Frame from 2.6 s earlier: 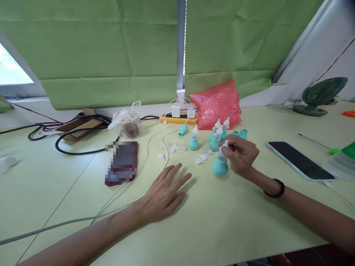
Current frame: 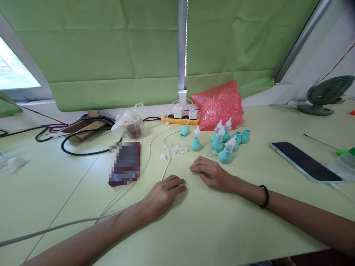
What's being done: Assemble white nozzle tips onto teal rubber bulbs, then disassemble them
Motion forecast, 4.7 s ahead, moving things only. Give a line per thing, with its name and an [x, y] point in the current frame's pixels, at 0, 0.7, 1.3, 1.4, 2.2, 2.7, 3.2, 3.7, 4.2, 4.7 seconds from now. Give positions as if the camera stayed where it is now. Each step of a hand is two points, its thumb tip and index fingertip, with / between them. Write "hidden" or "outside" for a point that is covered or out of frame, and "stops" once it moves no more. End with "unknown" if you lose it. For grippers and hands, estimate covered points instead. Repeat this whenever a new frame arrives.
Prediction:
clear plastic connector: hidden hidden hidden hidden hidden hidden hidden hidden [210, 182] [203, 181]
left hand: [177, 189]/[187, 191] [177, 184]/[183, 184] [178, 184]/[182, 186] [177, 185]/[181, 185] [175, 186]/[181, 186] [173, 185]/[180, 186] [173, 185]/[179, 185] [178, 187]/[183, 187] [181, 187]/[180, 182] [180, 184]/[179, 184]
right hand: [201, 171]/[192, 172] [197, 169]/[193, 164] [161, 152]/[163, 140] [161, 151]/[161, 144] [170, 158]/[166, 159] [153, 161]/[145, 160] [169, 171]/[168, 168] [195, 183]/[185, 172] [202, 184]/[201, 176] [204, 179]/[204, 173]

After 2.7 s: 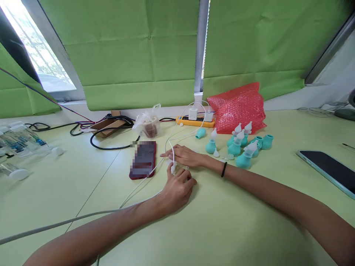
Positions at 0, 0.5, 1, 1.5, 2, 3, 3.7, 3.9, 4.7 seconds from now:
clear plastic connector: hidden hidden hidden [228, 184] [220, 182] [203, 178] [204, 185] [205, 187] [206, 184]
left hand: [190, 184]/[196, 185] [189, 183]/[195, 184] [194, 185]/[200, 186] [197, 186]/[195, 181] [196, 183]/[195, 183] [196, 184]/[201, 179] [198, 185]/[207, 184] [198, 186]/[207, 184] [196, 186]/[207, 178]
right hand: [170, 159]/[162, 157] [185, 170]/[184, 167] [212, 184]/[202, 172] [219, 185]/[218, 177] [221, 181]/[221, 175] [207, 179]/[200, 175] [209, 186]/[201, 183] [209, 187]/[200, 185] [208, 188]/[202, 181]

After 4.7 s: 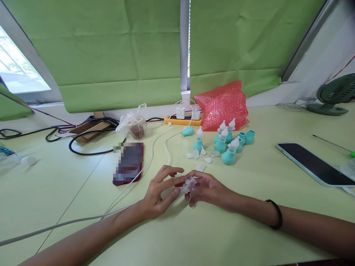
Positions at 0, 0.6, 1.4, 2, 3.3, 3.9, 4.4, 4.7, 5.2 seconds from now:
teal rubber bulb: [250, 137] [250, 137] [250, 137] [250, 137] hidden [204, 183] [205, 186] stops
clear plastic connector: [189, 185] [185, 188] [183, 190] [182, 190] [177, 177] [180, 183] [184, 183] [186, 185] [186, 190]
left hand: [179, 189]/[190, 179] [189, 197]/[190, 188] [188, 199]/[189, 189] [188, 197]/[186, 190] [182, 184]/[181, 174] [182, 189]/[182, 178] [185, 188]/[186, 181] [187, 190]/[187, 183] [188, 197]/[190, 187]

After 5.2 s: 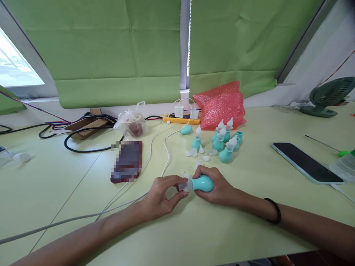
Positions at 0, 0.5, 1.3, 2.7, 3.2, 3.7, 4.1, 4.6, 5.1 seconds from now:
teal rubber bulb: [203, 183] [202, 184] [206, 173] [204, 186] [203, 185] [203, 182] [202, 186] [217, 168] [246, 111]
white nozzle tip: [187, 176] [187, 176] [184, 174] [179, 177] [178, 176] [187, 169] [190, 176] [223, 153] [270, 81]
clear plastic connector: [185, 186] [186, 189] [192, 169] [189, 183] [188, 181] [193, 175] [195, 183] [222, 162] [262, 90]
left hand: [187, 194]/[189, 184] [186, 197]/[192, 186] [181, 185]/[188, 175] [181, 177]/[182, 179] [182, 178]/[183, 179] [181, 182]/[188, 180] [174, 178]/[179, 168] [169, 159]/[172, 161] [172, 147]/[173, 145]
right hand: [199, 189]/[198, 184] [196, 193]/[197, 184] [194, 177]/[198, 173] [190, 190]/[196, 192] [192, 187]/[191, 186] [193, 182]/[193, 178] [194, 186]/[195, 180] [219, 168]/[220, 157] [252, 101]/[255, 94]

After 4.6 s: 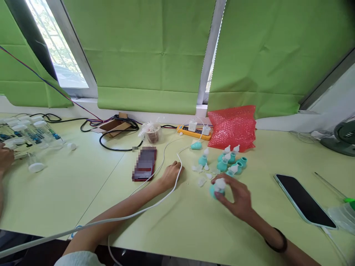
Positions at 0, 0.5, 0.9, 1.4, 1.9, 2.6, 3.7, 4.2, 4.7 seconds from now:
teal rubber bulb: [215, 191] [245, 153] [214, 149] [213, 156] stops
teal rubber bulb: [196, 146] [196, 146] [196, 146] [196, 146] [199, 153] [192, 159] [216, 182] stops
white nozzle tip: [221, 183] [266, 138] [220, 137] hidden hidden hidden [216, 146] stops
clear plastic connector: [219, 189] [258, 144] [217, 142] hidden hidden hidden [215, 151] stops
left hand: [179, 170]/[181, 172] [182, 160]/[183, 158] [191, 165]/[194, 163] [191, 157]/[193, 154] [185, 155]/[188, 152] [198, 167]/[199, 165] [190, 171]/[196, 163] [182, 173]/[188, 170] [189, 177]/[189, 174]
right hand: [216, 192]/[218, 185] [251, 149]/[255, 142] [215, 144]/[216, 141] [213, 149]/[209, 144] [193, 156]/[190, 150] [193, 158]/[191, 154] [215, 181]/[211, 173] [204, 186]/[196, 187] [195, 187]/[196, 186]

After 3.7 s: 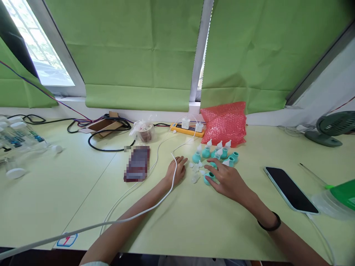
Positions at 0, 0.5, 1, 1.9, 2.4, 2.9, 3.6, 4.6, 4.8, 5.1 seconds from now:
left hand: [184, 169]/[189, 161] [175, 170]/[181, 168] [182, 175]/[182, 171] [181, 174]/[181, 172] [182, 176]/[184, 173] [184, 177]/[185, 175] [184, 178]/[186, 177] [183, 179]/[181, 175] [185, 181]/[183, 177] [185, 181]/[185, 179]
right hand: [208, 177]/[204, 169] [197, 183]/[190, 184] [188, 185]/[189, 183] [188, 183]/[185, 180] [189, 184]/[185, 185] [190, 184]/[186, 186] [189, 185]/[185, 183] [191, 184]/[189, 183] [191, 182]/[189, 178] [191, 182]/[187, 181]

